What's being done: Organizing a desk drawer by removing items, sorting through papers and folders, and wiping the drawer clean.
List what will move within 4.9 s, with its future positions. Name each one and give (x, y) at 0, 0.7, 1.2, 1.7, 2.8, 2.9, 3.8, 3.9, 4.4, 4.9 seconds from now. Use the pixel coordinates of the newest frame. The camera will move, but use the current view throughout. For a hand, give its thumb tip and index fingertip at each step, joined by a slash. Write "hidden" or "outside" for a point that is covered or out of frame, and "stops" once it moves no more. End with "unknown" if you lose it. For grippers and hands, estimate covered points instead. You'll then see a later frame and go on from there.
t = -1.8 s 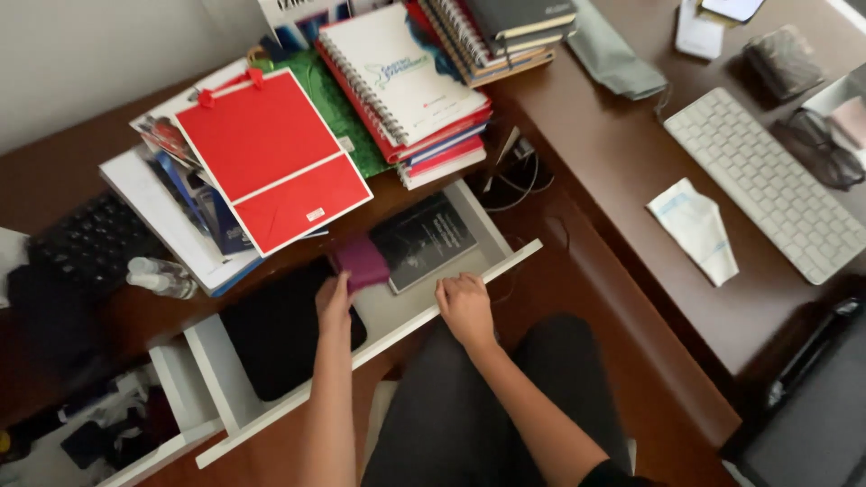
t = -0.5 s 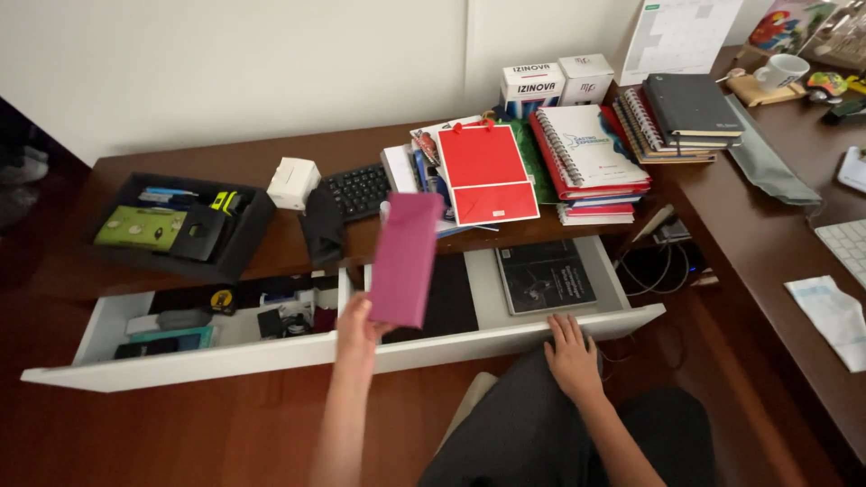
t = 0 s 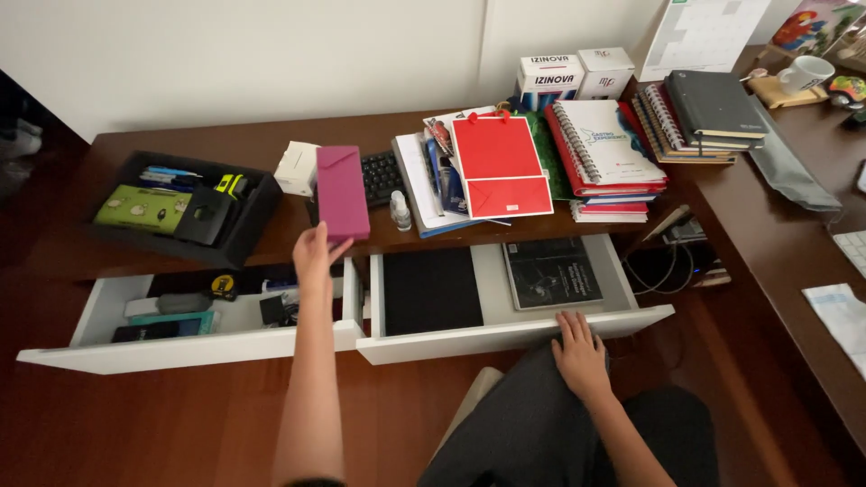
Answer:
magenta case: (342, 192) (357, 168) (354, 175) stops
black laptop sleeve: (432, 289) (432, 289) (432, 289) (432, 289) (435, 312) (434, 315) (451, 304) (459, 312) (530, 377) (693, 445)
left hand: (323, 223)/(327, 232) (351, 195)/(358, 203) (365, 225)/(357, 221) (436, 311)/(437, 313) (404, 327)/(393, 333) (408, 331)/(398, 337) (416, 305)/(406, 312) (423, 316)/(415, 315) (473, 377)/(469, 358) (601, 444)/(609, 397)
right hand: (556, 341)/(556, 317) (552, 341)/(554, 316) (552, 340)/(553, 317) (554, 322)/(553, 314) (471, 331)/(490, 326) (470, 330)/(491, 327) (503, 299)/(520, 307) (516, 311)/(515, 320) (611, 414)/(601, 410) outside

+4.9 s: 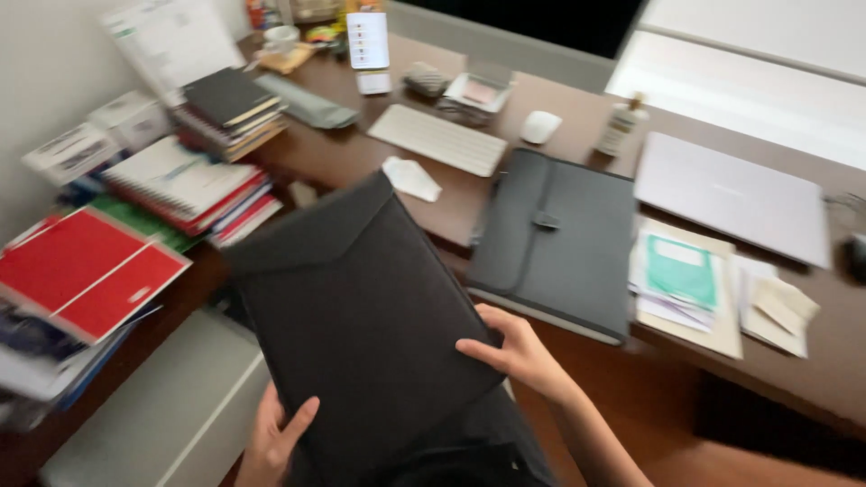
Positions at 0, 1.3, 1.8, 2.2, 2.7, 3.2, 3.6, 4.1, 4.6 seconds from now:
black laptop sleeve: (365, 331) (725, 265) (712, 252) stops
dark spiral-bound manual: (262, 290) (262, 290) (262, 290) (262, 290) (262, 290) (262, 290) (262, 290) (262, 290) (283, 300)
white desk drawer: (169, 406) (169, 406) (169, 406) (169, 406) (169, 406) (169, 406) (169, 406) (169, 406) (207, 355)
left hand: (314, 399)/(310, 357) (530, 292)/(533, 271) (529, 293)/(534, 271) (525, 291)/(535, 275) (345, 308)/(352, 297) (230, 365)/(245, 360) (215, 399)/(212, 390) (225, 374)/(235, 383) (275, 339)/(277, 349)
right hand: (456, 342)/(453, 333) (776, 291)/(778, 299) (766, 287)/(799, 278) (732, 277)/(744, 257) (558, 264)/(549, 249) (408, 306)/(394, 300) (365, 336)/(351, 312) (285, 319)/(293, 319) (273, 310)/(285, 326)

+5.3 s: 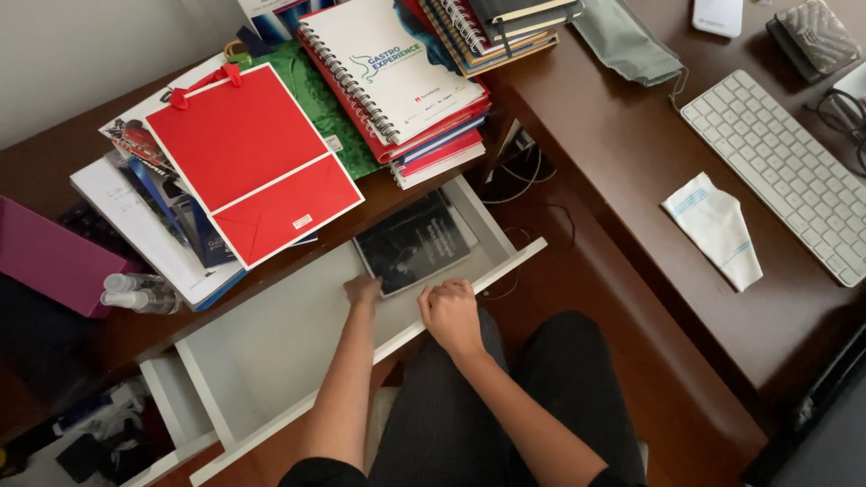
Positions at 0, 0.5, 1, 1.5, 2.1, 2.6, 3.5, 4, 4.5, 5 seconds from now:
dark spiral-bound manual: (411, 243) (409, 245) (405, 268) (497, 365) (688, 365) (577, 396) (208, 146) (235, 136) (229, 140) (229, 140)
left hand: (374, 279)/(367, 283) (381, 271)/(372, 271) (373, 307)/(360, 300) (448, 430)/(449, 406) (447, 427)/(459, 411) (495, 486)/(490, 432) (203, 190)/(188, 166) (215, 205)/(163, 181) (334, 300)/(348, 288) (369, 326)/(371, 318)
right hand: (427, 288)/(432, 314) (426, 288)/(431, 313) (422, 322)/(431, 312) (536, 413)/(534, 377) outside/(781, 486) (648, 474)/(637, 462) (611, 454)/(575, 434) (595, 423)/(567, 405) (573, 442)/(563, 382) (457, 298)/(452, 295)

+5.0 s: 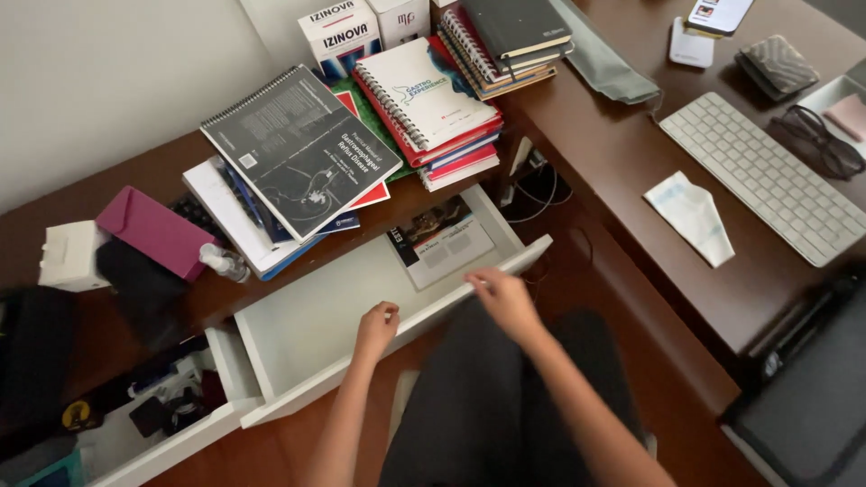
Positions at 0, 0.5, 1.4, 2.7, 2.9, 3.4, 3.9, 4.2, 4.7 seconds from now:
brochure with building photo: (433, 229) (433, 229) (432, 222) (523, 363) (545, 382) (557, 423) (517, 414) (484, 384) (396, 318)
stack of printed papers: (448, 253) (448, 253) (450, 246) (492, 458) (515, 470) outside outside outside (523, 456)
left hand: (395, 316)/(397, 310) (389, 258)/(388, 267) (410, 239)/(397, 233) (448, 394)/(455, 360) (461, 397)/(466, 370) (471, 398)/(455, 350) (444, 389)/(424, 391) (419, 376)/(413, 375) (334, 332)/(330, 319)
right hand: (470, 280)/(466, 279) (438, 285)/(449, 303) (442, 277)/(445, 299) (551, 398)/(556, 364) (574, 414)/(589, 369) (610, 418)/(605, 424) (620, 432)/(592, 395) (580, 441)/(575, 395) (582, 455)/(581, 399)

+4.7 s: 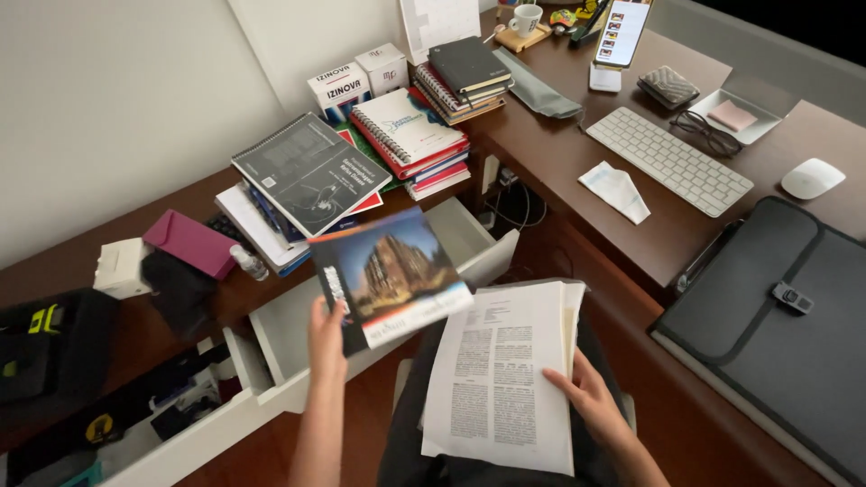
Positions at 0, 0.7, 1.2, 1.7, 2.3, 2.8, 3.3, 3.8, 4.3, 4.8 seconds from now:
brochure with building photo: (391, 279) (390, 135) (401, 126) stops
stack of printed papers: (499, 376) (504, 369) (498, 368) (501, 364) (491, 353) (362, 262) (287, 167) (290, 168) stops
left hand: (341, 302)/(338, 297) (368, 158)/(345, 156) (448, 345)/(448, 337) (445, 342)/(448, 323) (456, 356)/(454, 333) (337, 269)/(320, 253) (274, 177)/(243, 168) (290, 197)/(263, 188) (347, 234)/(346, 209) (408, 319)/(410, 292)
right hand: (546, 369)/(546, 336) (547, 361)/(548, 335) (543, 370)/(541, 335) (545, 376)/(554, 341) (543, 342)/(539, 325) (541, 346)/(530, 337) (536, 338)/(526, 333) (524, 324)/(515, 319) (545, 291)/(553, 262) (564, 229)/(592, 199)

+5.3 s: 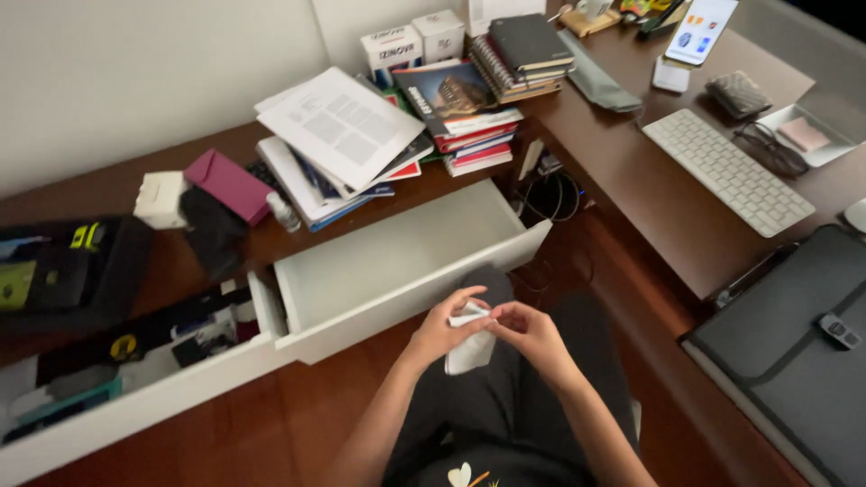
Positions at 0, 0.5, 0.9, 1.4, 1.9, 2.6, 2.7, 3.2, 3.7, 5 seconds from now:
white cleaning wipe: (470, 338) (469, 309) (454, 309) (414, 262) (384, 239) (426, 245) (445, 241) (479, 248) (479, 229) hidden
left hand: (489, 324)/(484, 289) (462, 302)/(458, 281) (464, 308)/(465, 296) (402, 261)/(397, 287) (392, 257)/(387, 243) (441, 272)/(446, 256) (459, 269)/(467, 250) (473, 260)/(489, 235) (482, 247)/(486, 230) (324, 294)/(307, 273)
right hand: (485, 326)/(488, 316) (489, 337)/(495, 321) (548, 296)/(543, 293) (553, 293)/(551, 290) (484, 248)/(479, 237) (478, 244)/(478, 260) (477, 243)/(478, 260) (483, 240)/(480, 258) stops

